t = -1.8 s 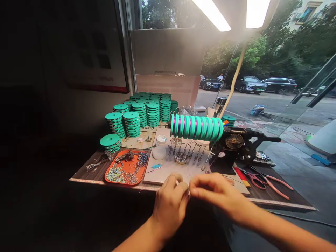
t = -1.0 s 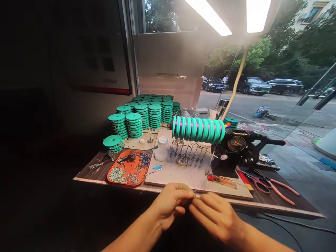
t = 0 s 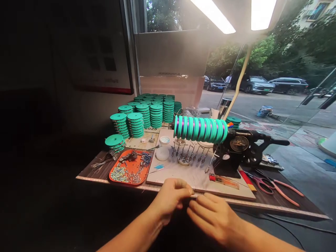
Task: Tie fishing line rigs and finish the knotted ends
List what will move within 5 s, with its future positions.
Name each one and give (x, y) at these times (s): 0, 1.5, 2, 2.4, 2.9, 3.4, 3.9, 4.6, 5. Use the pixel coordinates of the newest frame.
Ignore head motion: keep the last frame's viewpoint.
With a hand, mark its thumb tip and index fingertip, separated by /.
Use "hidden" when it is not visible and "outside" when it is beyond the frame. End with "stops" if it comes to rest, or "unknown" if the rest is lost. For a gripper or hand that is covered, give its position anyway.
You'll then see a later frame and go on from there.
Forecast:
pink fishing line rig: (193, 195) (180, 175) (192, 191) (201, 198) (207, 203) (214, 207) (209, 203) stops
left hand: (192, 191)/(188, 194) (181, 187)/(189, 185) (194, 192)/(186, 193) (204, 201)/(197, 202) (208, 203)/(206, 211) (216, 211)/(208, 212) (209, 205)/(212, 211) (206, 203)/(213, 208) (208, 202)/(210, 210)
right hand: (194, 214)/(187, 214) (172, 171)/(175, 173) (197, 208)/(190, 203) (199, 217)/(203, 224) (206, 234)/(213, 245) (208, 239)/(215, 251) (214, 204)/(207, 206) stops

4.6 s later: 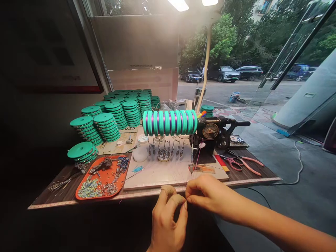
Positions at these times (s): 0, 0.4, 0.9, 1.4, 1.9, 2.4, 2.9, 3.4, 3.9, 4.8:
pink fishing line rig: (186, 200) (187, 199) (188, 197) (190, 201) (193, 202) (192, 201) (190, 201) (188, 202) (186, 201) (188, 197)
left hand: (186, 202)/(192, 206) (187, 201)/(190, 208) (188, 200)/(184, 207) (191, 202)/(189, 210) (193, 207)/(193, 211) (193, 207)/(192, 211) (191, 203)/(191, 210) (186, 214)/(188, 208) (188, 213)/(186, 208) (193, 205)/(189, 201)
right hand: (191, 200)/(189, 206) (192, 199)/(189, 205) (196, 200)/(190, 203) (194, 222)/(190, 226) (204, 202)/(194, 204) (202, 206)/(192, 204) (193, 198)/(193, 204) (189, 199)/(189, 203) (188, 202)/(183, 208) (191, 211)/(187, 214)

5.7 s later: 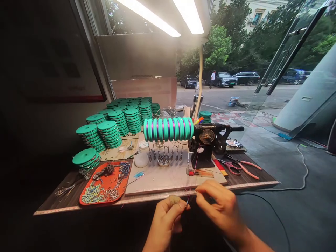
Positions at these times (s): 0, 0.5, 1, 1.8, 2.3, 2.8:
thin metal needle tool: (133, 181) (133, 181) (133, 181) (153, 194) (169, 204) (166, 200)
pink fishing line rig: (188, 200) (185, 193) (179, 192) (139, 184) (162, 205) (160, 200)
left hand: (187, 201)/(188, 209) (186, 197)/(182, 207) (180, 195)/(174, 202) (145, 191)/(135, 196) (153, 201)/(155, 204) (158, 202)/(159, 202)
right hand: (198, 193)/(197, 202) (196, 184)/(194, 194) (192, 190)/(190, 196) unknown

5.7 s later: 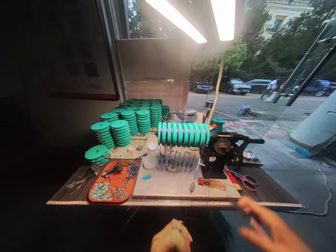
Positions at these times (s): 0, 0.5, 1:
red and yellow stick: (234, 181) (236, 175) (200, 216)

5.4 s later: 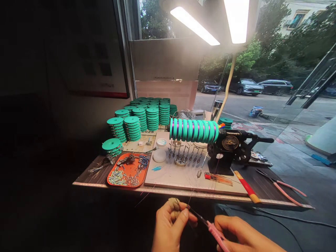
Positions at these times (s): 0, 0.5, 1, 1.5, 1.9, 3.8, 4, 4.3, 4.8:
pink-handled scissors: hidden (242, 225) (253, 202) (264, 182) stops
thin metal needle tool: (193, 225) (192, 225) (193, 225) (190, 217) (193, 214) (178, 176) stops
pink fishing line rig: (188, 204) (187, 205) (188, 204) (189, 207) (192, 194) (198, 178) stops
left hand: (191, 207)/(189, 210) (191, 206)/(188, 207) (191, 204)/(188, 207) (195, 210)/(193, 214) (201, 220)/(187, 195) (153, 164)/(154, 166) (156, 165)/(157, 167) (153, 160)/(155, 161) (166, 208)/(161, 199)

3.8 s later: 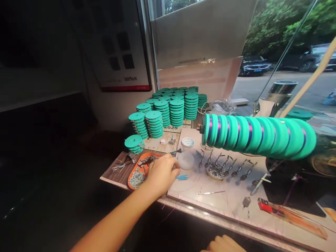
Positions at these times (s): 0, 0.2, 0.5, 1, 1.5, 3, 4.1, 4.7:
left hand: (176, 169)/(178, 171) (180, 170)/(182, 173) (177, 163)/(180, 165) (197, 248)/(189, 224) (198, 250)/(188, 220) (193, 250)/outside (190, 247)/outside (189, 244)/outside

